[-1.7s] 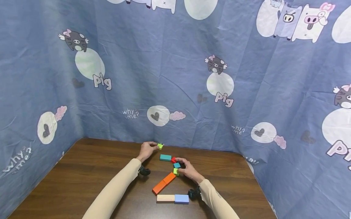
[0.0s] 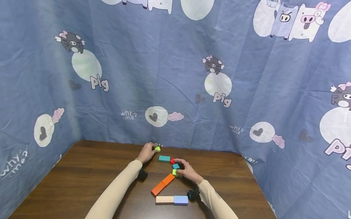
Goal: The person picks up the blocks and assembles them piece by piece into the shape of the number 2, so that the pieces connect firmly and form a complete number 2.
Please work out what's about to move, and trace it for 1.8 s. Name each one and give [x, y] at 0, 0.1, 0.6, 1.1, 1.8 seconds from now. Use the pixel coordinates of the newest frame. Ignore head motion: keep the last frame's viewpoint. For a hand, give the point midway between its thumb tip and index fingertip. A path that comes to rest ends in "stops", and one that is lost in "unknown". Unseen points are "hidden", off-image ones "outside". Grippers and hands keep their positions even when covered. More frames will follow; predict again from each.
small lime green cube: [157, 148] [157, 149] [154, 153] [153, 156] [156, 157]
left hand: [153, 148] [152, 149] [149, 152] [147, 155] [150, 156]

